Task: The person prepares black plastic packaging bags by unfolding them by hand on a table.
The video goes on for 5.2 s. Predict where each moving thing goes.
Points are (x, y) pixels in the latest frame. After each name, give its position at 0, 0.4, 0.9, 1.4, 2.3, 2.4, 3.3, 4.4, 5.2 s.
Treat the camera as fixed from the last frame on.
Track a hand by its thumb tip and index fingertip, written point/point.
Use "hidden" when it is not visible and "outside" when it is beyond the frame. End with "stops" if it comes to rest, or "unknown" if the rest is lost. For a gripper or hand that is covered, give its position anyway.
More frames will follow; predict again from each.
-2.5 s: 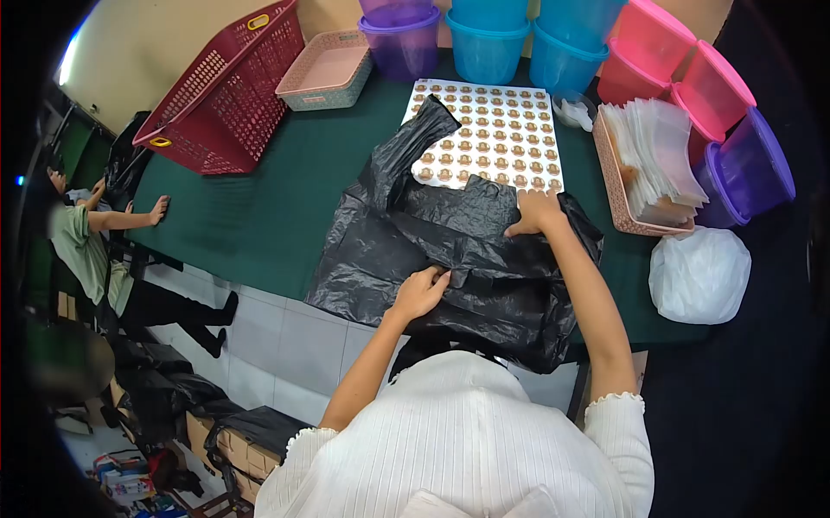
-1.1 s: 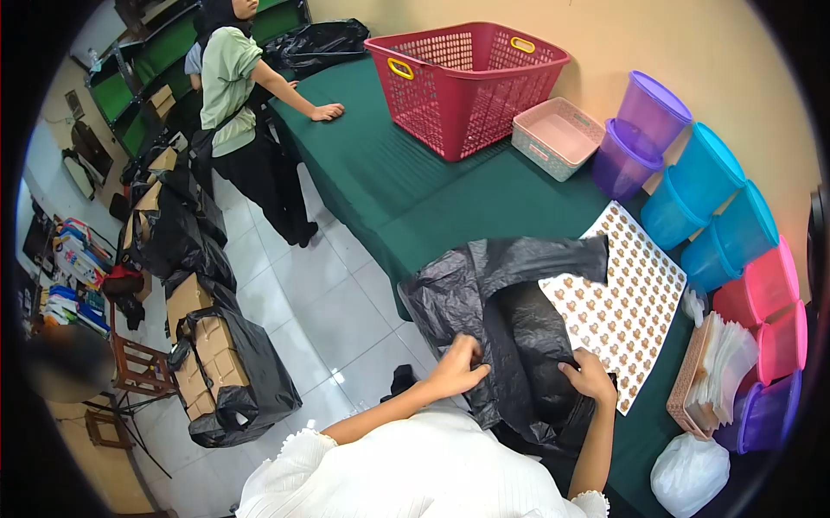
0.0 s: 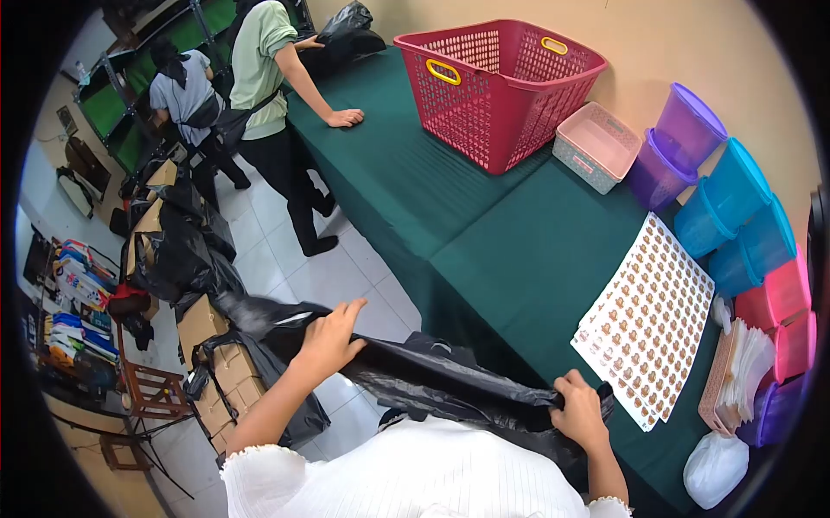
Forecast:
large black plastic bag: (434, 378) (473, 397) (508, 424) (497, 408) (543, 310) (596, 247) (572, 198) (635, 156) (575, 123)
left hand: (363, 347)/(360, 307) (302, 349)/(309, 331) (380, 458)/(392, 450) (349, 397)/(361, 390) (356, 310)/(387, 294) (284, 178)/(330, 152) (301, 12)/(329, 19) (543, 69)/(547, 55) (512, 56)/(523, 41)
right hand: (555, 408)/(560, 392) (625, 420)/(635, 393) (645, 371)/(642, 364) (651, 387)/(644, 379) (695, 353)/(689, 341) (719, 321)/(712, 307) (716, 212)/(706, 204) (722, 137)/(722, 127) (676, 129)/(676, 110)

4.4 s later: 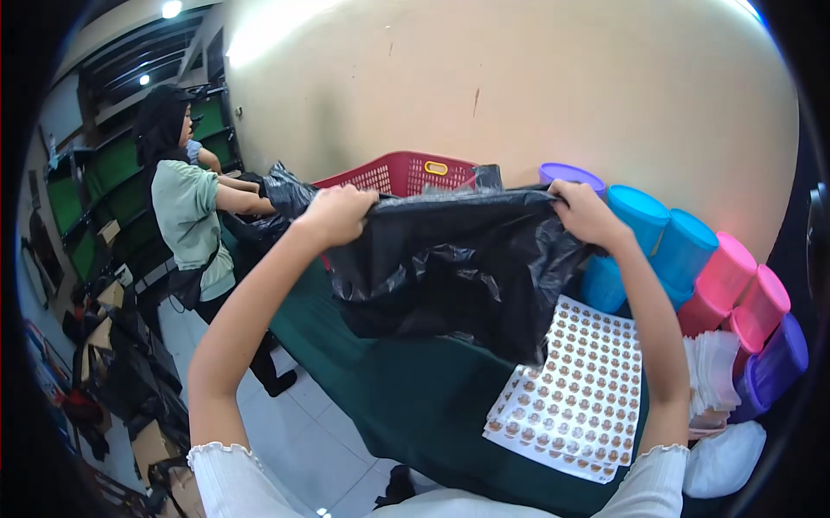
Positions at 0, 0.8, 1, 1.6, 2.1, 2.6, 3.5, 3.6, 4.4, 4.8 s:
large black plastic bag: (454, 265) (428, 246) (422, 240) (414, 219) (400, 206) (410, 229) (397, 218) (400, 207) (416, 276) (419, 268)
left hand: (361, 220)/(365, 206) (369, 201)/(376, 185) (369, 200)/(377, 185) (353, 222)/(370, 204) (332, 198)/(332, 188) (345, 218)/(351, 207) (318, 234)/(315, 210) (311, 228)/(313, 200) (372, 212)/(365, 208) (347, 200)/(337, 211)
right hand: (551, 206)/(551, 195) (529, 214)/(525, 196) (523, 212)/(521, 196) (516, 225)/(519, 212) (540, 215)/(537, 189) (520, 241)/(510, 219) (519, 250)/(549, 221) (535, 227)/(561, 198) (541, 248)/(561, 240) (541, 231)/(532, 236)

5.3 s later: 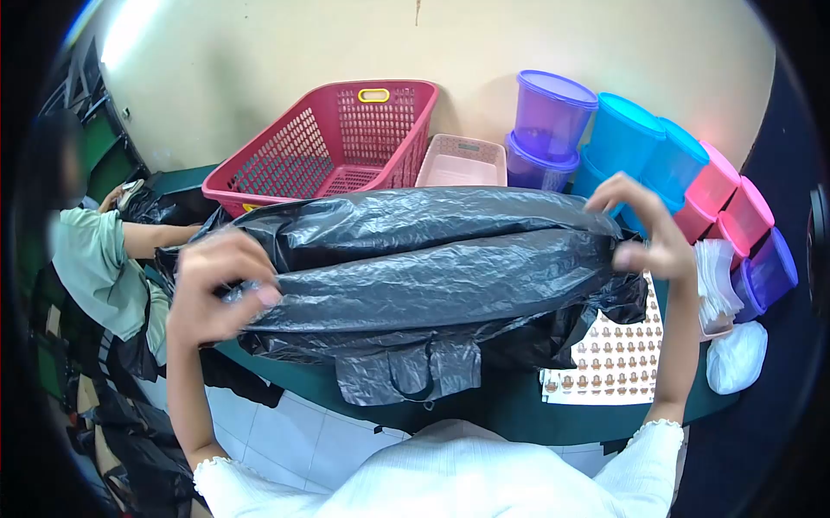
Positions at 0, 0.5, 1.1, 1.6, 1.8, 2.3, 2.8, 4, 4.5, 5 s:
large black plastic bag: (421, 278) (414, 273) (407, 228) (433, 279) (435, 304) (497, 318) (487, 324) (633, 325) (593, 349) (512, 333)
left hand: (269, 309)/(267, 266) (290, 344)/(282, 304) (247, 289)/(242, 250) (277, 323)/(253, 264) (449, 268)/(454, 186) (527, 205)/(562, 179) (376, 223)/(417, 179) (438, 221)/(443, 110) (458, 328)/(462, 199) (370, 270)/(327, 216)
right hand: (610, 261)/(598, 205) (595, 311)/(582, 273) (618, 247)/(613, 227) (636, 300)/(637, 254) (558, 330)/(547, 262) (608, 354)/(615, 336) (632, 467)/(610, 454) (715, 435)/(706, 417) (559, 261)/(523, 142) (429, 221)/(433, 208)

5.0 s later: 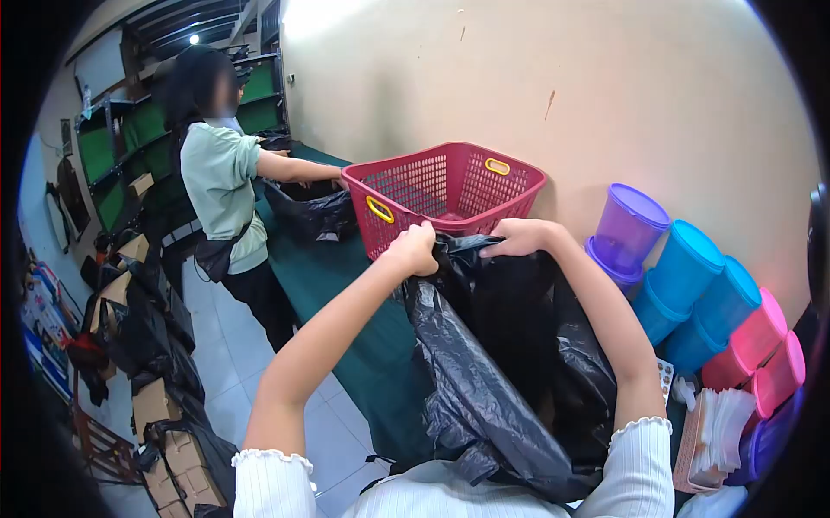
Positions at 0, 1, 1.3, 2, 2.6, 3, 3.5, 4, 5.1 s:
large black plastic bag: (506, 363) (554, 312) (545, 370) (520, 396) (551, 291) (492, 318) (496, 370) (492, 391) (590, 312)
left hand: (432, 267)/(423, 223) (499, 279)/(521, 237) (426, 405)/(448, 390) (461, 398)/(459, 351) (510, 283)/(505, 253) (484, 260)/(444, 198) (451, 373)/(446, 352) (459, 389)/(450, 354) (535, 335)/(567, 287)
right hand: (483, 252)/(492, 249) (627, 330)/(625, 306) (572, 445)/(568, 432) (557, 419)/(553, 427) (596, 350)/(620, 338) (562, 333)/(563, 323) (579, 389)/(575, 387) (535, 435)/(528, 447) (609, 384)/(615, 366)

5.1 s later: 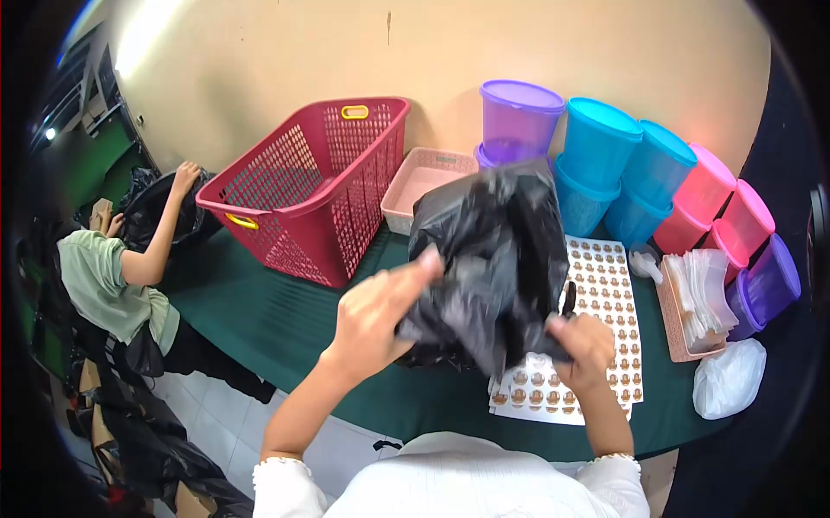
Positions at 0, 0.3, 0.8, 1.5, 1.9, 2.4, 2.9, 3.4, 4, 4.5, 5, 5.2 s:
large black plastic bag: (486, 265) (470, 344) (452, 307) (418, 281) (413, 362) (398, 339) (386, 355) (432, 303) (468, 319) (461, 294) (482, 297) (488, 298)
left hand: (427, 317)/(433, 255) (394, 420)/(409, 399) (453, 392)/(492, 320) (345, 213)/(348, 205) (260, 291)/(269, 276) (300, 353)/(280, 274) (364, 316)/(343, 271) (271, 306)/(272, 287) (345, 363)/(326, 350) (451, 352)/(449, 330) (454, 360)/(458, 339) (456, 358)/(457, 337)
right hand: (550, 338)/(549, 320) (525, 407)/(538, 403) (493, 301)/(486, 318) (539, 259)/(543, 253) (563, 288)/(548, 285) (483, 289)/(516, 296) (440, 336)/(478, 283) (612, 278)/(612, 256) (573, 382)/(589, 371) (459, 337)/(469, 312) (519, 275)/(517, 272) (565, 331)/(553, 330)

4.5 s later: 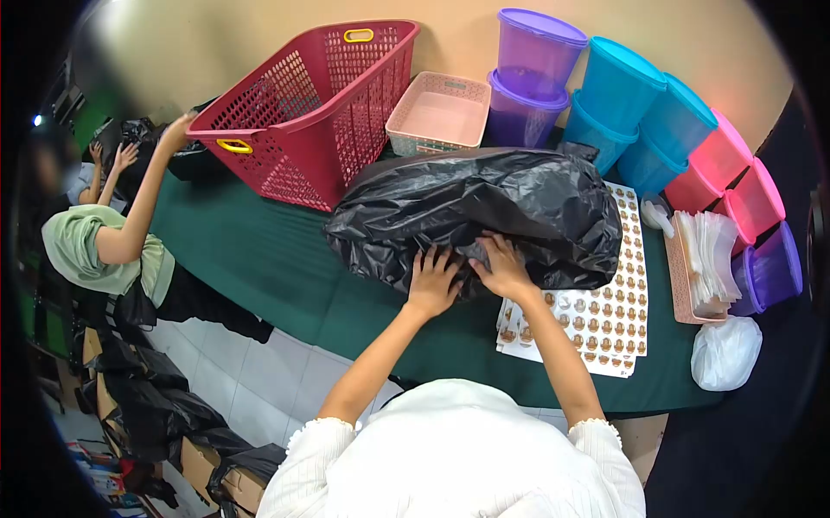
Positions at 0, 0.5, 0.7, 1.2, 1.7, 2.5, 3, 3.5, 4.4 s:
large black plastic bag: (473, 220) (497, 224) (500, 227) (498, 200) (505, 208) (476, 261) (430, 248) (422, 252) (419, 251)
left hand: (460, 283)/(459, 259) (463, 292)/(468, 269) (464, 290)/(466, 267) (463, 222)/(449, 194) (460, 208)/(474, 184) (395, 280)/(424, 271) (323, 177)/(340, 148) (299, 200)/(323, 167) (355, 311)/(363, 302)
right hand: (471, 266)/(481, 240) (541, 201)/(540, 198) (593, 265)/(580, 263) (540, 127)/(539, 114) (517, 133)/(520, 126) (445, 272)/(428, 261) (436, 296)/(403, 258) (390, 279)/(371, 253) (375, 260)/(363, 237)

